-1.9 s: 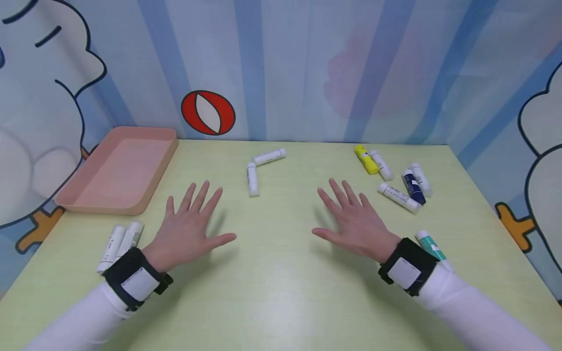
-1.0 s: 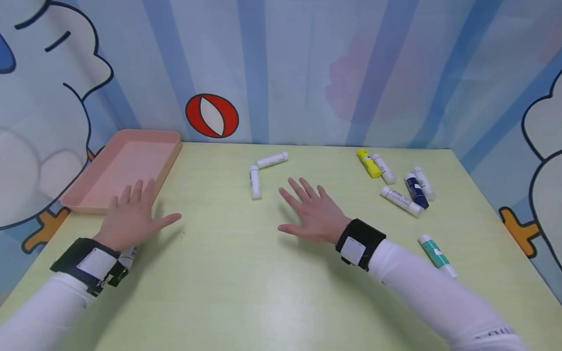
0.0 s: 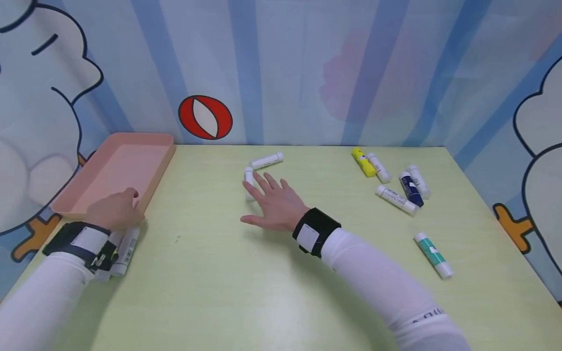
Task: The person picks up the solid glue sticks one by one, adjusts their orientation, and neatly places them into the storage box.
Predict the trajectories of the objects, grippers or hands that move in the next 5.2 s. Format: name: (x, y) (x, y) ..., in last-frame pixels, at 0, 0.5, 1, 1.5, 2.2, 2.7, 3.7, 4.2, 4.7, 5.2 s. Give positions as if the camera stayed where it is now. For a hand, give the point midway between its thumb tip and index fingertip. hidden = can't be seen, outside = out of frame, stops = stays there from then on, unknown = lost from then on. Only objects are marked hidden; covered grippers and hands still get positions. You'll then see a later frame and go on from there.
pink storage tray: (118, 175) (118, 174) (135, 175) (162, 175) (176, 178) (177, 180) (198, 192) (207, 204) (222, 216) (241, 227)
small white glue stick: (249, 181) (249, 181) (249, 181) (249, 181) (249, 181) (249, 181) (249, 181) (253, 184) (259, 183) (272, 181)
white glue stick with barcode: (126, 251) (126, 251) hidden hidden hidden (132, 257) (151, 244) (161, 237) (160, 248) (160, 248)
left hand: (150, 203) (147, 209) (167, 202) (203, 202) (226, 204) (188, 214) (197, 238) (211, 253) (224, 270) (224, 260)

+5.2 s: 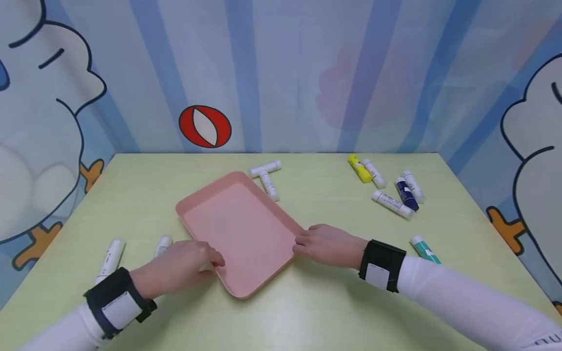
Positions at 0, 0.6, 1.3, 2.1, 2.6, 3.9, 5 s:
pink storage tray: (241, 232) (266, 242) (285, 241) (293, 235) stops
small white glue stick: (270, 185) (284, 182) (302, 176) (323, 168) (339, 163) (346, 160) (346, 160)
left hand: (224, 265) (216, 250) (238, 265) (257, 270) (256, 241) (235, 226) (234, 227)
right hand: (302, 245) (331, 240) (342, 220) (341, 204) (355, 202) (398, 205) (411, 245)

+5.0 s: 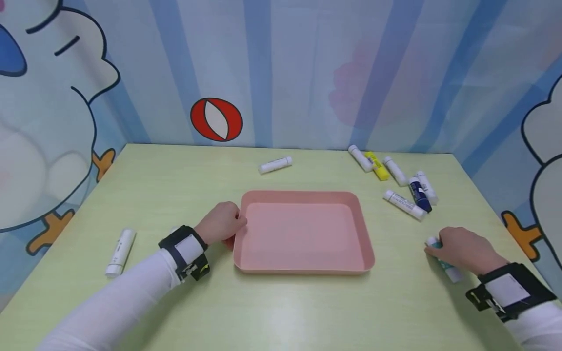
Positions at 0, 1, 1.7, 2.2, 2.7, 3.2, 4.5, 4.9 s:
green and white glue stick: (443, 259) (359, 208) (314, 197) (310, 201) (305, 214) (299, 225) (263, 227) (258, 223)
left hand: (244, 221) (245, 205) (293, 202) (294, 208) (291, 212) (288, 218) (246, 218) (245, 219)
right hand: (423, 247) (350, 197) (318, 191) (313, 196) (301, 214) (296, 227) (266, 224) (259, 219)

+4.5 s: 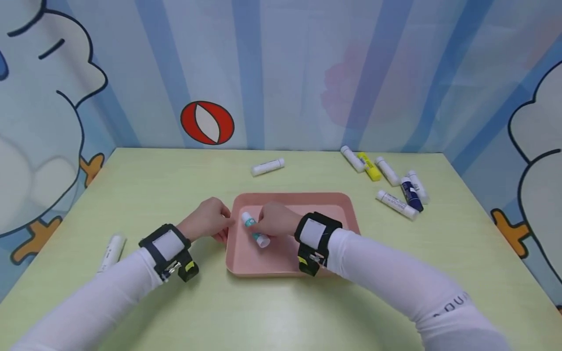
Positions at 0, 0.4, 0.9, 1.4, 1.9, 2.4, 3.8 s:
green and white glue stick: (255, 230) (250, 226) (243, 235) stops
right hand: (258, 227) (251, 222) (245, 229) (248, 227) (280, 227) (331, 203) (378, 202)

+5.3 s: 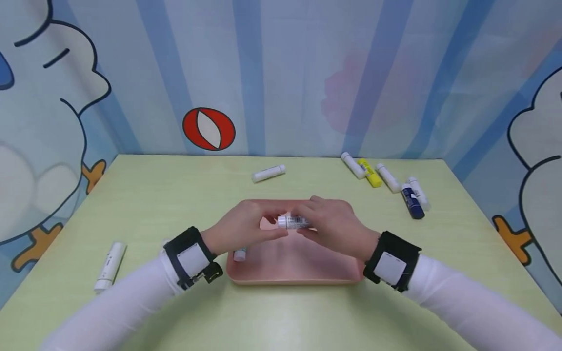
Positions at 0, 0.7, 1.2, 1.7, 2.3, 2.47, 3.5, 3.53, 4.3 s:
white glue stick with black print: (294, 222) (287, 223) (286, 205) (291, 206) (279, 213) (274, 215) (253, 242) stops
left hand: (289, 219) (279, 227) (278, 208) (283, 213) (236, 212) (236, 218) (240, 228) stops
right hand: (293, 220) (290, 219) (304, 195) (300, 196) (286, 194) (279, 195) (252, 221) (252, 222) (269, 202)

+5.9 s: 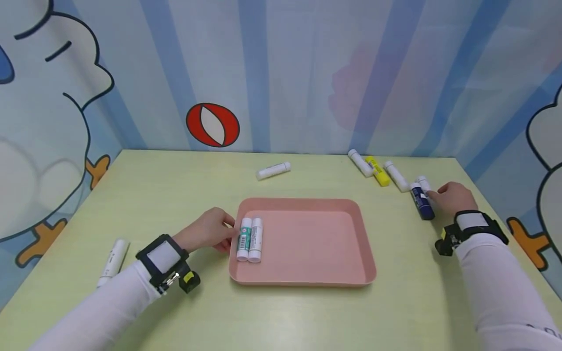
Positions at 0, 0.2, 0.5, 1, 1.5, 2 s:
white glue stick with fine print: (428, 189) (427, 189) (428, 189) (435, 190) (443, 182) (413, 167)
right hand: (423, 193) (421, 195) (421, 197) (425, 199) (432, 190) (404, 176)

